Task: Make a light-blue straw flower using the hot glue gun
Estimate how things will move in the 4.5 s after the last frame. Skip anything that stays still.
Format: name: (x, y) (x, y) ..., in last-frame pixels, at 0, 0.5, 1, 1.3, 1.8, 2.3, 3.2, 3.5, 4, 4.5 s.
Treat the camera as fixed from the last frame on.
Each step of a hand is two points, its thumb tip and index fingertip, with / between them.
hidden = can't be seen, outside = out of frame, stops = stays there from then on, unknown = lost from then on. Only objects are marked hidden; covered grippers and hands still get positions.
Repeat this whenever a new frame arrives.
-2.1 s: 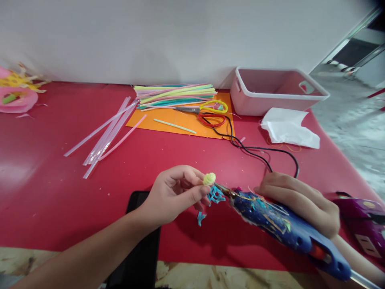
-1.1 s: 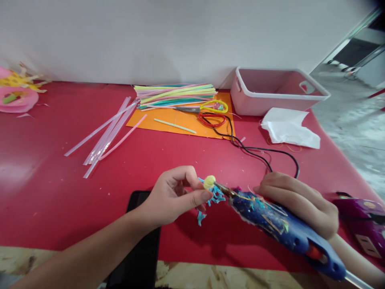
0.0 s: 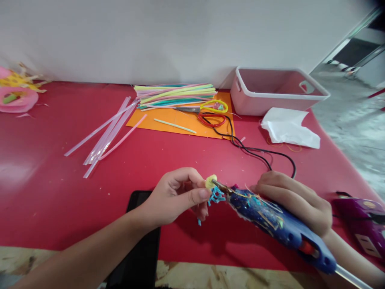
blue hot glue gun: (276, 222) (279, 229) (272, 229) (274, 230) (278, 223) (282, 225) (284, 222) stops
left hand: (212, 193)/(200, 196) (213, 193)/(195, 196) (214, 193)/(193, 193) (214, 194)/(192, 193) (211, 192)/(190, 192) (211, 191)/(192, 193) (210, 186)/(199, 190) (210, 185)/(201, 190) (208, 183)/(203, 190) (206, 181)/(203, 191)
right hand: (266, 202)/(253, 195) (265, 203)/(252, 196) (262, 203)/(250, 197) (263, 204)/(251, 198) (270, 201)/(257, 196) (268, 202)/(257, 199) (271, 199)/(263, 201) stops

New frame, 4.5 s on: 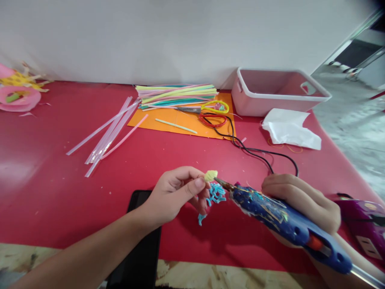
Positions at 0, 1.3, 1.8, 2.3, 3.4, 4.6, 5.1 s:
blue hot glue gun: (283, 222) (282, 221) (279, 219) (281, 219) (282, 218) (257, 178) (262, 174)
yellow flower bud on a stem: (211, 176) (208, 176) (207, 176) (207, 177) (208, 177) (194, 156) (193, 157)
left hand: (207, 181)/(203, 190) (199, 177)/(202, 185) (198, 176)/(202, 185) (198, 176)/(201, 186) (198, 177)/(202, 185) (196, 164)/(194, 170) (195, 166)/(193, 170)
right hand: (271, 198)/(264, 201) (272, 199)/(263, 200) (274, 201)/(266, 202) (272, 198)/(263, 198) (272, 198)/(264, 199) (280, 176)/(254, 167) (217, 201)/(208, 192)

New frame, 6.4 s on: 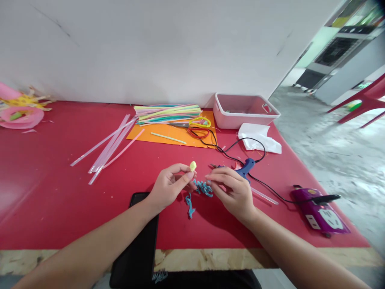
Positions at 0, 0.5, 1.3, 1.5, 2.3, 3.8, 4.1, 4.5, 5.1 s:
blue hot glue gun: (242, 172) (242, 172) (242, 172) (242, 172) hidden (243, 198) stops
yellow flower bud on a stem: (193, 166) (200, 172) (197, 173) (193, 169) stops
left hand: (195, 172)/(191, 175) (204, 180)/(197, 179) (198, 180)/(191, 183) (193, 174)/(188, 179) (193, 172)/(184, 178) (192, 173)/(187, 178) stops
right hand: (211, 181)/(205, 180) (218, 180)/(218, 177) (207, 175)/(204, 174) (222, 171)/(215, 168) unknown

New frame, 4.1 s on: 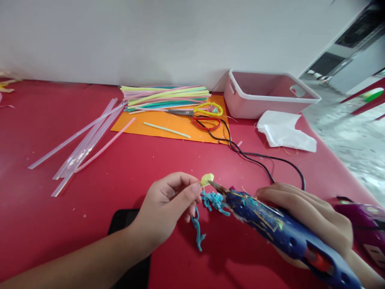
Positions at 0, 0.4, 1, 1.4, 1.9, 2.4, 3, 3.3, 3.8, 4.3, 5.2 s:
left hand: (204, 183)/(196, 197) (204, 186)/(193, 193) (205, 186)/(195, 197) (207, 185)/(197, 197) (206, 183)/(197, 197) (206, 183)/(200, 201) (207, 185)/(200, 200) (209, 186)/(200, 196) (210, 188)/(203, 202) (212, 186)/(203, 202) (207, 183)/(200, 202)

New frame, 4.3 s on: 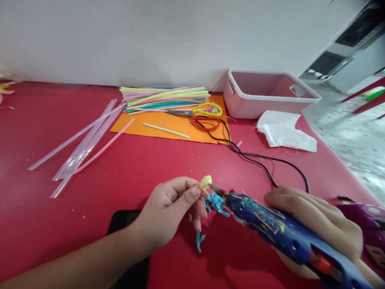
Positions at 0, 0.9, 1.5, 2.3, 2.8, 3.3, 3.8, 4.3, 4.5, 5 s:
blue hot glue gun: (288, 236) (286, 238) (296, 237) (294, 240) (295, 241) (296, 242) (279, 237) (281, 234) (281, 234) (278, 232)
left hand: (210, 187)/(202, 203) (205, 184)/(199, 203) (208, 191)/(196, 203) (213, 195)/(194, 202) (214, 198)/(193, 203) (210, 199)/(192, 202) (211, 197)/(194, 205) (206, 188)/(195, 198) (207, 190)/(195, 195) (209, 195)/(192, 198)
right hand: (280, 215)/(272, 214) (281, 219)/(270, 217) (279, 214)/(266, 205) (279, 216)/(265, 210) unknown

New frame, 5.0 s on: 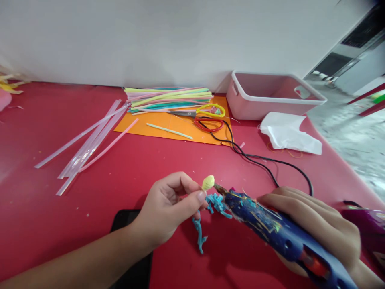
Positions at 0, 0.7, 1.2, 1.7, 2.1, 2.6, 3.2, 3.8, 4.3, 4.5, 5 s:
blue hot glue gun: (283, 235) (283, 206) (265, 188) stops
yellow flower bud on a stem: (208, 183) (190, 163) (187, 162) (189, 163) (189, 164) (188, 164) (208, 181) (213, 185) (213, 186) (215, 190) (216, 192)
short light-blue straw piece: hidden hidden hidden hidden hidden hidden (212, 206) (216, 204) (214, 206) (215, 205) (231, 202)
short light-blue straw piece: hidden (200, 244) (200, 244) (200, 253) (209, 261) stops
left hand: (212, 196)/(195, 199) (190, 172)/(185, 182) (191, 172)/(185, 181) (189, 172)/(184, 181) (189, 173)/(185, 182) (189, 173)/(184, 182) (207, 191)/(196, 198) (217, 196)/(197, 201) (217, 203)/(198, 205) (218, 207)/(201, 208) (214, 199)/(200, 204)
right hand: (276, 224)/(262, 208) (276, 205)/(266, 182) (245, 221)/(225, 214) (208, 246)/(203, 258) (216, 232)/(206, 242) (202, 221)/(204, 227) (226, 208)/(223, 214) (226, 211)/(222, 216) (225, 213)/(221, 213) (225, 214)/(220, 216) (238, 201)/(240, 210)

